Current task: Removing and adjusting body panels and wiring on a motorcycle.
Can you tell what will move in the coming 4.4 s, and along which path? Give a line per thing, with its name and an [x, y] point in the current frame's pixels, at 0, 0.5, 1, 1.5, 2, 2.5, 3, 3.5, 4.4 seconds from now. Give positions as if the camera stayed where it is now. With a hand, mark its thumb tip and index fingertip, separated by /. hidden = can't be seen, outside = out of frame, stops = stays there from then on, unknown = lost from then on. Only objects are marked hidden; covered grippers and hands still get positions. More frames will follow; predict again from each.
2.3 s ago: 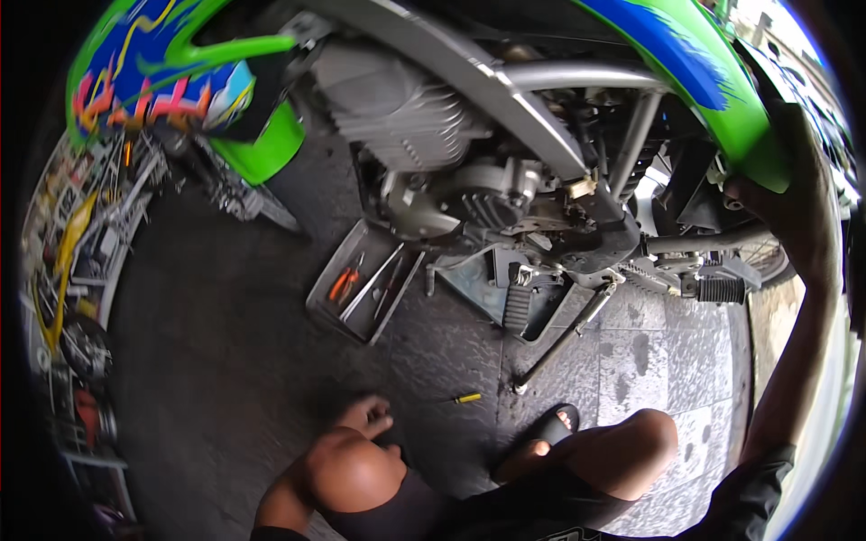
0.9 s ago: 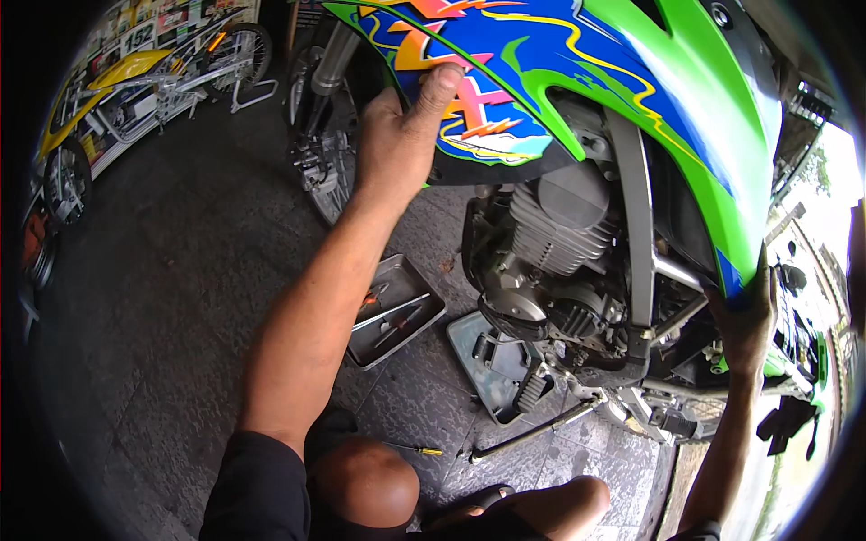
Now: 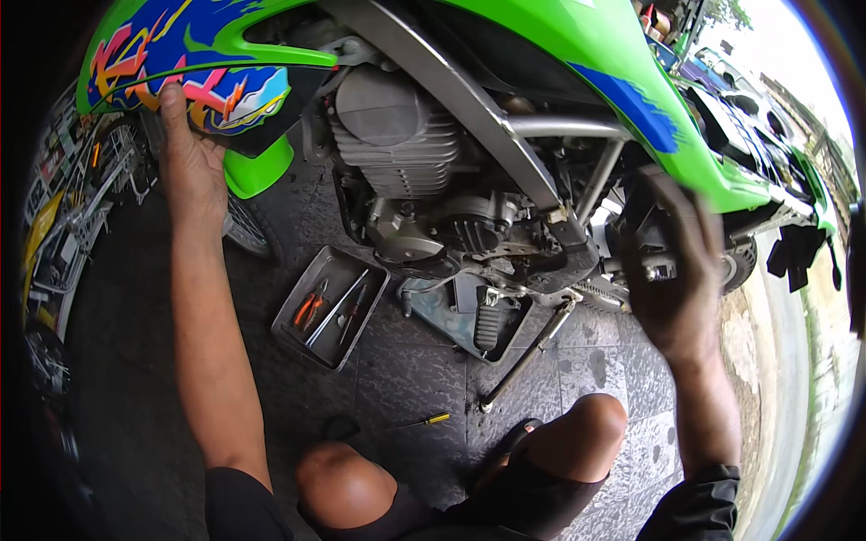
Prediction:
black fuel tank with green side shrouds: [528, 20] outside stops
cream connector on black wire: [556, 215] [556, 215] [556, 215] [556, 215] [574, 201] [592, 186] [564, 187] [557, 156] [648, 188]
left hand: [168, 88]/[184, 83] [431, 155]/[436, 141] [430, 112]/[478, 113] [437, 117]/[488, 129] [445, 130]/[487, 129] [467, 137]/[480, 140] [455, 140]/[483, 145] [466, 136]/[495, 139] [479, 156]/[492, 171]
right hand: [632, 227]/[650, 151] [563, 180]/[558, 134] [562, 184]/[544, 139] [591, 200]/[571, 149] [554, 219]/[548, 177] [579, 203]/[578, 177] [551, 202]/[556, 168] [556, 166]/[557, 166] [636, 186]/[637, 177]

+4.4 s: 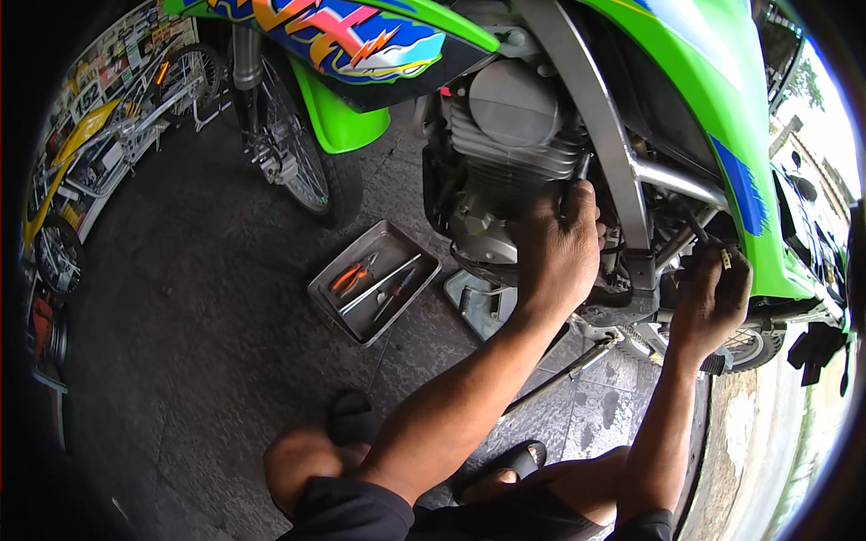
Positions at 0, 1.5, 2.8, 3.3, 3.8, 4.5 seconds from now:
cream connector on black wire: [724, 257] hidden hidden [647, 292] hidden hidden
white connector on black wire: hidden hidden [573, 186] [501, 246] [519, 257] [505, 230]
left hand: [588, 183]/[591, 198] [614, 177]/[591, 192] [591, 206]/[585, 203] [492, 232]/[495, 236] [514, 226]/[514, 233] [490, 205]/[492, 212]
right hand: [712, 251]/[713, 243] [668, 217]/[657, 197] [619, 221]/[616, 192] [645, 300]/[636, 289] [587, 297]/[608, 287] [693, 243]/[694, 236]

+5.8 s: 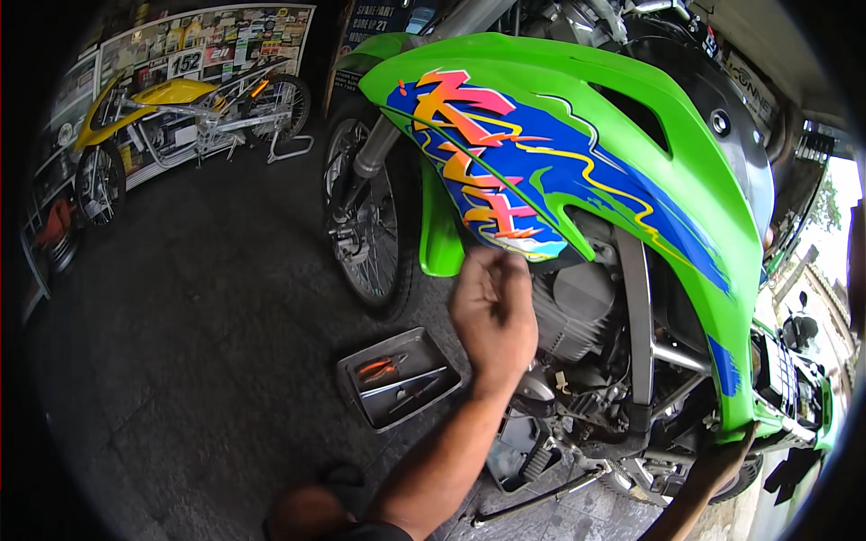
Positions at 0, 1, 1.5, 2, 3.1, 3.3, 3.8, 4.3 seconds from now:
black fuel tank with green side shrouds: [663, 183] [686, 159] [654, 103] [655, 196] [623, 243] [617, 239] [638, 242] [716, 68]
left hand: [513, 261]/[514, 261] [414, 238]/[425, 222] [418, 226]/[438, 229] [327, 190]/[369, 157] [544, 46]/[478, 82] [547, 36]/[513, 90] [516, 44]/[491, 108] [631, 124]/[593, 135]
right hand: [741, 429]/[751, 420] [812, 301]/[817, 289] [779, 187]/[782, 192] [777, 278]/[762, 290] [704, 361]/[705, 382] [705, 362]/[699, 381] [698, 389]/[690, 405] [746, 255]/[736, 260]

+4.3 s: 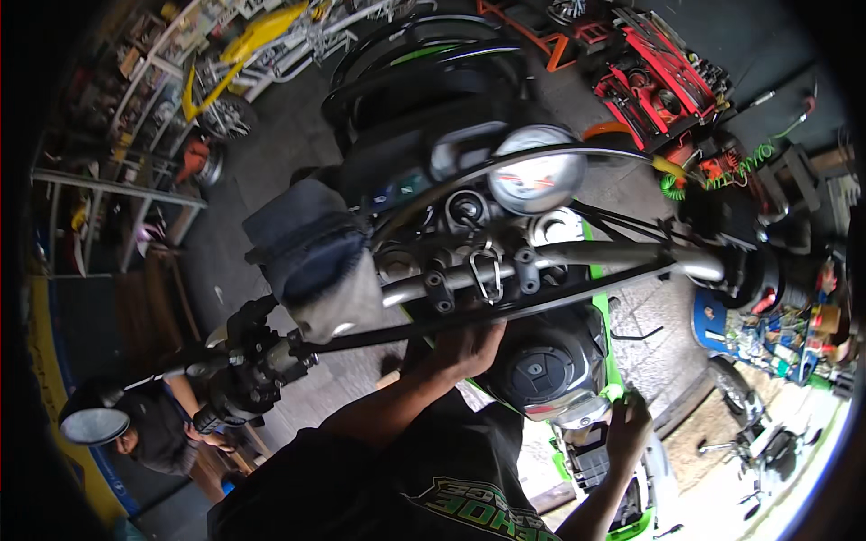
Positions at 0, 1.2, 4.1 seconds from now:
black fuel tank with green side shrouds: [558, 376] [545, 367] [534, 365]
left hand: [503, 320]/[497, 297] [499, 357]/[494, 365] [486, 382]/[472, 307]
right hand: [612, 404]/[619, 394] [569, 329]/[579, 353] [586, 416]/[581, 419]

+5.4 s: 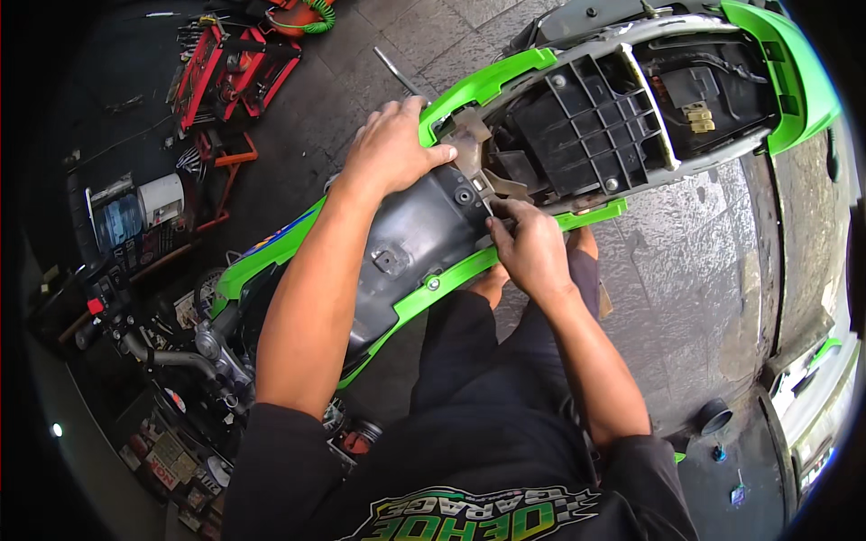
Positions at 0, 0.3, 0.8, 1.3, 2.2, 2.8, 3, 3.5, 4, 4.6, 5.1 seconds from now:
black fuel tank with green side shrouds: [379, 277] [383, 276] [395, 269] [380, 275] [375, 266] [363, 262] [363, 260] [371, 266] [380, 271] [339, 294] [339, 294]
left hand: [446, 147]/[417, 100] [456, 148]/[416, 127] [463, 146]/[426, 120] [468, 122]/[477, 86] [463, 68]/[471, 97] [408, 8]/[416, 37] [449, 31]/[456, 61] [494, 84]/[460, 70] [504, 83]/[470, 89] [397, 215]/[393, 208] [333, 382]/[324, 375]
right hand: [491, 222]/[494, 205] [473, 211]/[495, 216] [479, 213]/[500, 217] [588, 250]/[590, 245] [456, 147]/[488, 123] [461, 160]/[470, 153] [456, 156]/[465, 149] [591, 253]/[568, 240] [594, 196]/[575, 182] [526, 232]/[527, 227] [434, 215]/[430, 183]

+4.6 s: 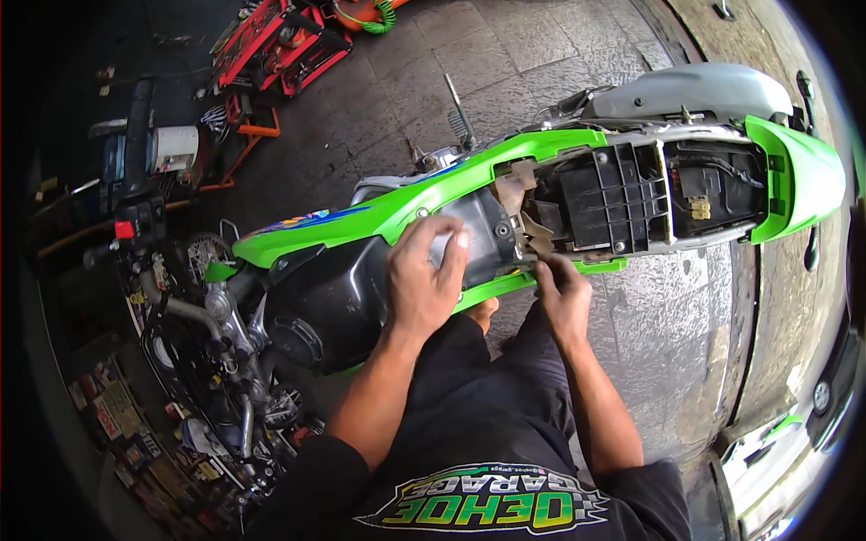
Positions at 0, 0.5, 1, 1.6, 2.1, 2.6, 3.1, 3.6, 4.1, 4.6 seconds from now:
black fuel tank with green side shrouds: [365, 291] [365, 291] [366, 276] [370, 269] [351, 300] [369, 295] [369, 284] [356, 281] stops
left hand: [456, 232]/[451, 225] [349, 367]/[340, 359] [340, 352]/[350, 337] [351, 346]/[350, 330] [335, 329]/[335, 323] [332, 323]/[330, 316] [317, 334]/[336, 331] [509, 366]/[503, 364] [457, 361]/[463, 365] [508, 431]/[506, 432]
right hand: [539, 270]/[539, 267] [477, 239]/[480, 212] [344, 349]/[285, 303] [328, 338]/[287, 315] [304, 341]/[278, 313] [288, 299]/[270, 290] [459, 194]/[458, 183] [630, 344]/[628, 341] [601, 305]/[600, 301] [562, 252]/[565, 241]

